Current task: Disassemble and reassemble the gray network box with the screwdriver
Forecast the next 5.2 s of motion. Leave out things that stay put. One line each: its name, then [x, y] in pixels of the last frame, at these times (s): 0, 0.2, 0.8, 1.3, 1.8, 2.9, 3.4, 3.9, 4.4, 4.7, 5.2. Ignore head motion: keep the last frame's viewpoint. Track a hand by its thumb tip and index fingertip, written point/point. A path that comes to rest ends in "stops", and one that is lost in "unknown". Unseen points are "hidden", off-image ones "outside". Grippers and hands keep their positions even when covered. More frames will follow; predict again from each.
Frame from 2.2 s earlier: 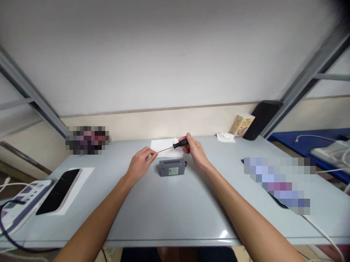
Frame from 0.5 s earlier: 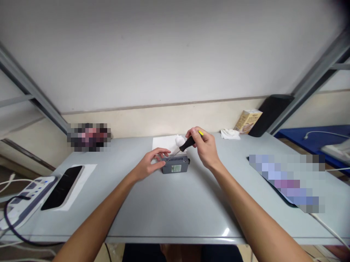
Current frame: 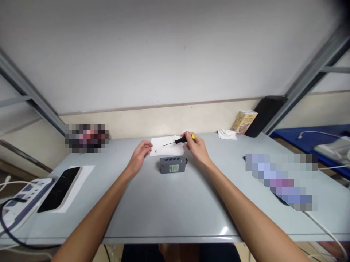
black and yellow screwdriver: [180, 140] [174, 144] [174, 144] [174, 144] [176, 143] [202, 141] [195, 140] [196, 137] [193, 141] stops
tiny black screw: [156, 150] [156, 150] [155, 149] [155, 149] [157, 150] [187, 157] hidden hidden hidden hidden hidden
left hand: [148, 148]/[152, 148] [151, 150]/[153, 151] [153, 151]/[155, 150] [154, 151]/[155, 152] [155, 152]/[158, 151] [177, 163]/[183, 161] [176, 164]/[183, 162] [172, 164]/[180, 157] [167, 164]/[164, 160] [167, 159]/[164, 159] [172, 182]/[175, 163]
right hand: [186, 131]/[182, 138] [177, 138]/[174, 142] [182, 135]/[176, 141] [181, 134]/[176, 141] [182, 133]/[177, 140] [207, 120]/[202, 135] [206, 127]/[190, 127] [207, 122]/[200, 129] [200, 127]/[197, 135] stops

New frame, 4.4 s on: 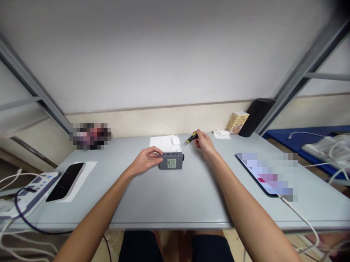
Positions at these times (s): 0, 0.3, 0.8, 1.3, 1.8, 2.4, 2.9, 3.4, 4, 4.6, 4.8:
black and yellow screwdriver: [190, 139] [190, 139] [188, 138] [185, 138] [170, 141] stops
left hand: [164, 159]/[162, 156] [165, 155]/[162, 155] [169, 176]/[172, 159] [162, 155]/[162, 165] [152, 147]/[155, 149] [153, 151]/[156, 148] [153, 151]/[154, 152] stops
right hand: [196, 126]/[193, 134] [195, 127]/[192, 135] [195, 127]/[192, 134] [191, 127]/[188, 135] [176, 136]/[174, 137] [179, 133]/[176, 136] [178, 134]/[175, 136] [178, 135]/[175, 137] [179, 133]/[176, 136] stops

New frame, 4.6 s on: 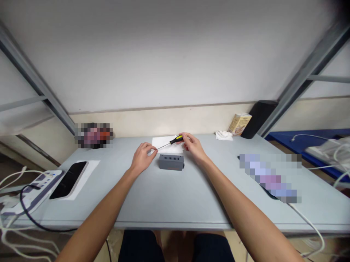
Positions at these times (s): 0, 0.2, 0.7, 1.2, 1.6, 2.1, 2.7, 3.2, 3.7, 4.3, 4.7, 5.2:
black and yellow screwdriver: [173, 140] [174, 141] [174, 140] [174, 140] [175, 140] [176, 138] [181, 139] [181, 136] [171, 142] stops
left hand: [156, 150]/[157, 151] [155, 150]/[156, 151] [157, 150]/[157, 150] [155, 150]/[158, 150] [156, 149]/[159, 150] [156, 147]/[158, 143] [162, 151]/[164, 155] [163, 153]/[163, 156] [151, 146]/[153, 151] [154, 152]/[155, 152] stops
right hand: [182, 133]/[179, 136] [183, 133]/[180, 135] [183, 133]/[180, 135] [183, 133]/[180, 135] [183, 133]/[180, 134] [186, 130]/[182, 132] [190, 127]/[185, 131] [192, 125]/[187, 130] [178, 137]/[175, 137] [179, 135]/[176, 137] [182, 133]/[179, 135] [182, 132]/[178, 134]

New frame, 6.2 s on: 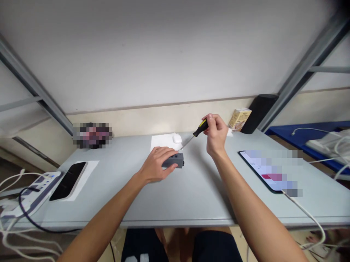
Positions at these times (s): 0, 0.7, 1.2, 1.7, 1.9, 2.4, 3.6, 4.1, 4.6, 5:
black and yellow screwdriver: [197, 132] [194, 135] [191, 134] [197, 134] [195, 137] [196, 136] [168, 162] [170, 158] stops
gray network box: [172, 160] [173, 160] [174, 161] [174, 160] [172, 160] [171, 157] [166, 163] stops
left hand: [175, 164]/[179, 154] [174, 161]/[179, 154] [174, 161]/[179, 155] [175, 161]/[181, 154] [171, 159]/[178, 152] [164, 150]/[165, 151] [163, 154]/[166, 155] [159, 151]/[164, 152] [160, 156]/[166, 157] [161, 155]/[167, 156]
right hand: [210, 114]/[204, 122] [203, 118]/[198, 125] [200, 119]/[189, 122] [208, 117]/[200, 128] [205, 122]/[199, 133] [204, 122]/[199, 131] [165, 156]/[165, 159] [167, 152]/[168, 156] stops

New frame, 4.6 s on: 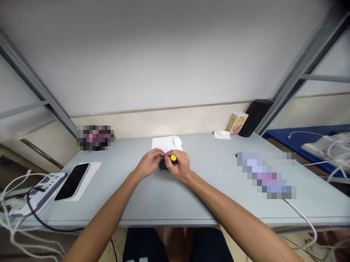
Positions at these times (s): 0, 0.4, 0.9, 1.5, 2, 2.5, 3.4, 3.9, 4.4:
black and yellow screwdriver: [168, 161] [169, 161] [174, 157] [180, 147] [185, 144] [201, 157] [193, 160] [197, 154] [188, 151]
left hand: [161, 158]/[167, 159] [162, 157]/[168, 158] [164, 157]/[168, 160] [163, 156]/[164, 157] [160, 152]/[161, 153] [156, 149]/[157, 149] [174, 168]/[179, 157] [175, 163]/[177, 165] [168, 154]/[170, 156]
right hand: [165, 157]/[166, 160] [167, 156]/[166, 159] [175, 148]/[174, 154] [186, 137]/[183, 143] [192, 136]/[188, 141] [203, 152]/[200, 154] [195, 154]/[194, 158] [205, 146]/[201, 150] [197, 145]/[192, 147]

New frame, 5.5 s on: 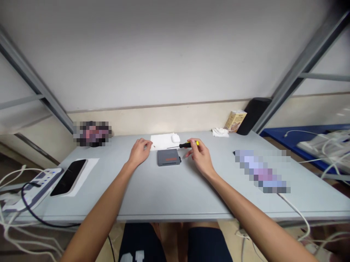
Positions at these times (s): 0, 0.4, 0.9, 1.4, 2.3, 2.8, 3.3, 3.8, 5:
black and yellow screwdriver: [185, 146] [188, 147] [187, 149] [188, 149] [194, 144] [183, 145] [182, 146] [177, 149] [178, 149]
gray network box: [168, 157] [168, 162] [163, 167] stops
tiny black screw: hidden hidden hidden hidden [174, 151] [163, 149] [161, 153] stops
left hand: [151, 143]/[153, 145] [165, 158]/[166, 153] [163, 154]/[167, 154] [162, 153]/[167, 156] [164, 157]/[161, 159] [162, 150]/[163, 148] [160, 148]/[161, 149] [152, 144]/[155, 145] [160, 152]/[161, 151]
right hand: [192, 140]/[188, 142] [195, 138]/[191, 144] [193, 140]/[189, 146] [194, 140]/[190, 146] [203, 135]/[198, 140] [192, 140]/[187, 142] [191, 141]/[186, 142] [182, 147]/[179, 146] [184, 145]/[181, 146]

